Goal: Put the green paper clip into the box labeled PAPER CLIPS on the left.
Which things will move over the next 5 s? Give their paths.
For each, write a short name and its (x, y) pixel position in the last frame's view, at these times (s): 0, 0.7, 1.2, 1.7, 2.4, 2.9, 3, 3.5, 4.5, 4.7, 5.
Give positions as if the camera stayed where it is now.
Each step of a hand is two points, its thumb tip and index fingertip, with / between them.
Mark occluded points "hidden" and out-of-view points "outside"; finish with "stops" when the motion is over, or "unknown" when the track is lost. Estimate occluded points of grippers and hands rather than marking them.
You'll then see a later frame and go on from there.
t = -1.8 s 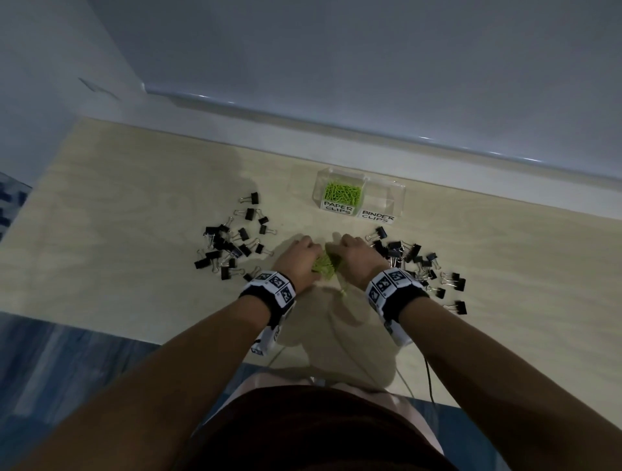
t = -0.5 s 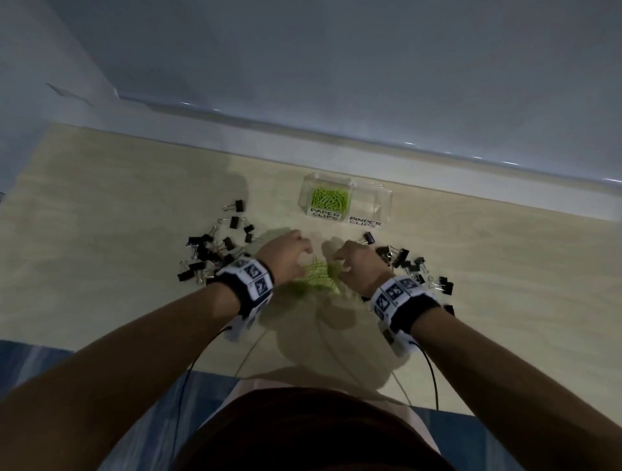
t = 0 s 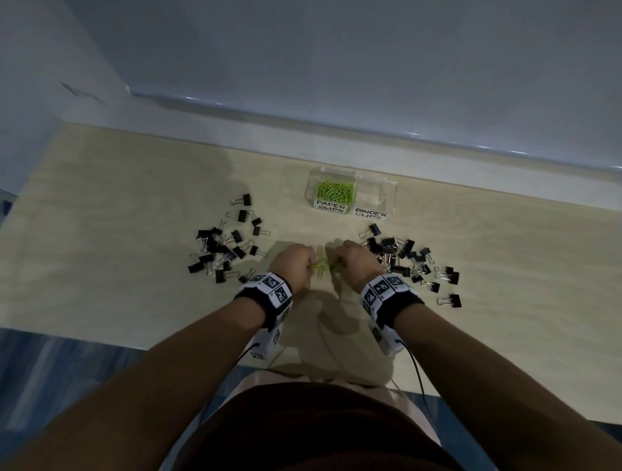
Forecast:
bunch of green paper clips: (323, 262) (341, 185) hidden hidden hidden hidden hidden hidden hidden hidden hidden
bunch of green paper clips: hidden (332, 269) (332, 269) (320, 264) (316, 268) (322, 263) (322, 261) (343, 189) hidden hidden hidden
bunch of green paper clips: hidden hidden hidden hidden hidden hidden hidden (324, 267) (320, 278) (322, 280) (326, 279)
left hand: (311, 270)/(312, 265) (331, 178)/(335, 174) (314, 270)/(317, 251) (309, 258)/(313, 242) (314, 282)/(316, 250) (308, 263)/(308, 259) (311, 259)/(310, 257) (333, 186)/(335, 182) (304, 273)/(304, 264) stops
right hand: (341, 269)/(334, 263) (348, 190)/(345, 180) (369, 267)/(360, 265) (344, 250)/(330, 249) (326, 287)/(328, 250) (336, 269)/(337, 268) (337, 266)/(341, 264) (351, 186)/(350, 184) (341, 284)/(336, 276) (344, 283)/(339, 279) (348, 280)/(343, 278)

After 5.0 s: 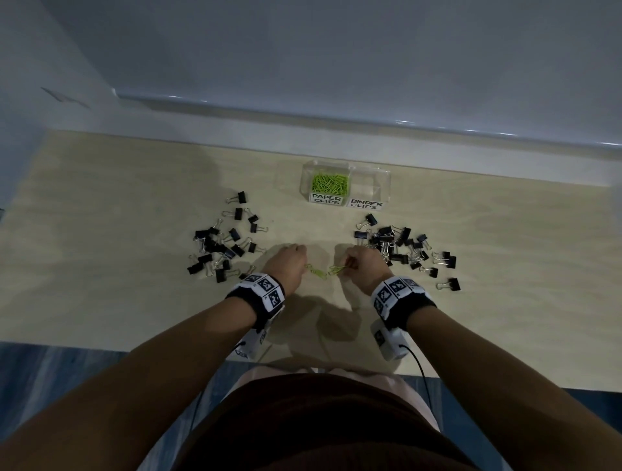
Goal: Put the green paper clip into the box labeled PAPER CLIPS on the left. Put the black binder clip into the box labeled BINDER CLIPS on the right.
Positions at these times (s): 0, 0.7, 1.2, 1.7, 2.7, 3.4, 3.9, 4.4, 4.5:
bunch of green paper clips: (326, 271) (332, 178) hidden hidden hidden hidden hidden hidden hidden
few green paper clips: hidden (332, 273) (322, 276) (319, 277) (335, 175) hidden hidden hidden hidden
bunch of black binder clips: hidden hidden hidden hidden hidden (376, 249) (368, 249) (353, 237) (361, 218)
left hand: (301, 264)/(302, 257) (322, 182)/(325, 167) (317, 275)/(315, 271) (315, 277)/(314, 269) (331, 180)/(332, 173) (376, 256)/(372, 242) (367, 256)/(368, 245) (356, 245)/(354, 239) (366, 226)/(361, 220)
right hand: (347, 271)/(343, 269) (343, 180)/(336, 174) (359, 276)/(352, 268) (347, 275)/(339, 270) (360, 177)/(351, 173) (394, 255)/(382, 235) (387, 257)/(384, 244) (387, 260)/(388, 252) (391, 251)/(393, 244)

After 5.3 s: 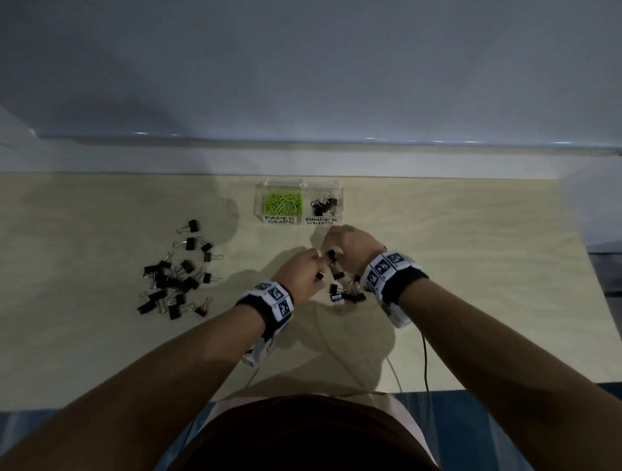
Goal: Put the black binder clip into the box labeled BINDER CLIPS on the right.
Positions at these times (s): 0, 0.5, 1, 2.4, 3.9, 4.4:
bunch of black binder clips: hidden (366, 280) (350, 293) hidden hidden hidden
black binder clip: hidden hidden hidden (328, 270) (308, 274) (328, 191)
left hand: (323, 279)/(323, 271) (338, 301)/(350, 289) (332, 294)/(328, 285) (339, 273)/(337, 260) (309, 275)/(308, 272) (331, 192)/(330, 190)
right hand: (336, 253)/(326, 253) (357, 289)/(352, 279) (355, 306)/(348, 290) (356, 290)/(340, 266) (361, 211)/(356, 207) (407, 279)/(395, 262)

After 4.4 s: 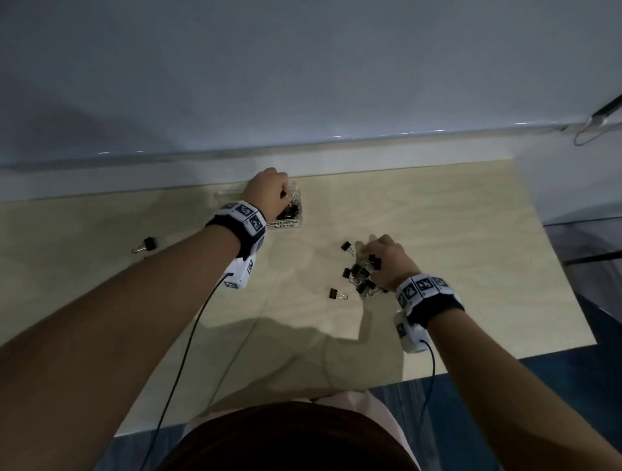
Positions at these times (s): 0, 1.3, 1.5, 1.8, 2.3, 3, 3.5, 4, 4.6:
bunch of black binder clips: (372, 263) (346, 271) (332, 252) (293, 195) hidden hidden hidden hidden hidden
black binder clip: hidden hidden hidden hidden (335, 270) (344, 282) (323, 280) (274, 241) (267, 210)
bunch of black binder clips: hidden hidden hidden hidden (346, 245) (379, 295) (362, 288) (296, 201) hidden
left hand: (286, 195)/(286, 193) (300, 269)/(297, 270) (290, 227)/(288, 229) (267, 199)/(267, 192) (313, 267)/(332, 258) (336, 289)/(348, 268) (326, 285)/(322, 273) (282, 248)/(278, 245) (269, 216)/(269, 207)
right hand: (373, 274)/(360, 258) (337, 281)/(341, 275) (322, 262)/(328, 254) (287, 205)/(289, 194) (346, 250)/(341, 249) (378, 303)/(372, 296) (361, 297)/(361, 293) (289, 212)/(295, 201) (343, 289)/(340, 285)

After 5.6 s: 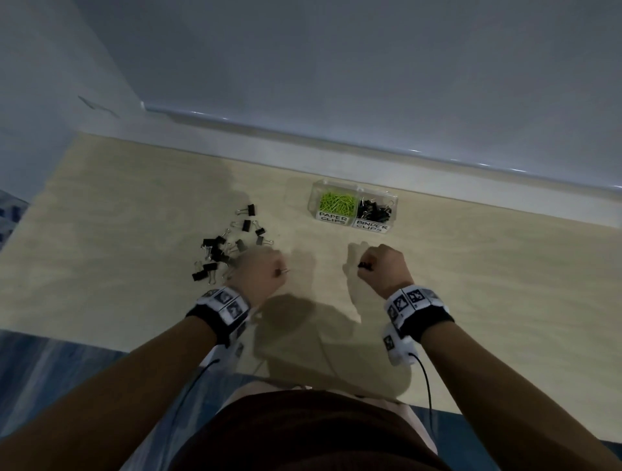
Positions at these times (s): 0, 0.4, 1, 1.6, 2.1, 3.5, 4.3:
black binder clip: (364, 265) (381, 210) hidden hidden hidden hidden hidden
black binder clip: (280, 272) (365, 203) hidden hidden hidden hidden hidden
left hand: (283, 276)/(280, 273) (368, 206)/(363, 194) (235, 290)/(234, 291) (242, 283)/(238, 287) (242, 281)/(246, 279) (222, 279)/(208, 267) (219, 278)/(219, 272)
right hand: (362, 270)/(363, 269) (384, 206)/(384, 197) (260, 261)/(254, 257) (259, 245)/(248, 239) (291, 253)/(288, 248) (244, 266)/(224, 261) (293, 275)/(284, 263)

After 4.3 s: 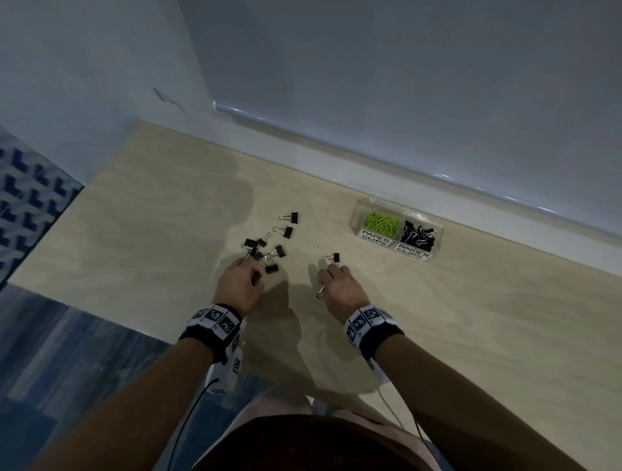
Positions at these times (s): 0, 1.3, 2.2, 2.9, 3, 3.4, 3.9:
bunch of black binder clips: hidden hidden (279, 266) (386, 241) (409, 228) hidden hidden
bunch of black binder clips: hidden hidden (310, 267) (438, 236) (438, 236) hidden hidden
left hand: (258, 280)/(258, 275) (281, 272)/(273, 264) (279, 277)/(280, 259) (396, 252)/(390, 239) (419, 237)/(411, 224) (371, 205)/(367, 209) (279, 234)/(284, 230)
right hand: (330, 289)/(321, 275) (338, 266)/(325, 253) (318, 271)/(309, 257) (428, 237)/(433, 233) (432, 235)/(436, 230) (406, 248)/(401, 240) (297, 277)/(294, 261)

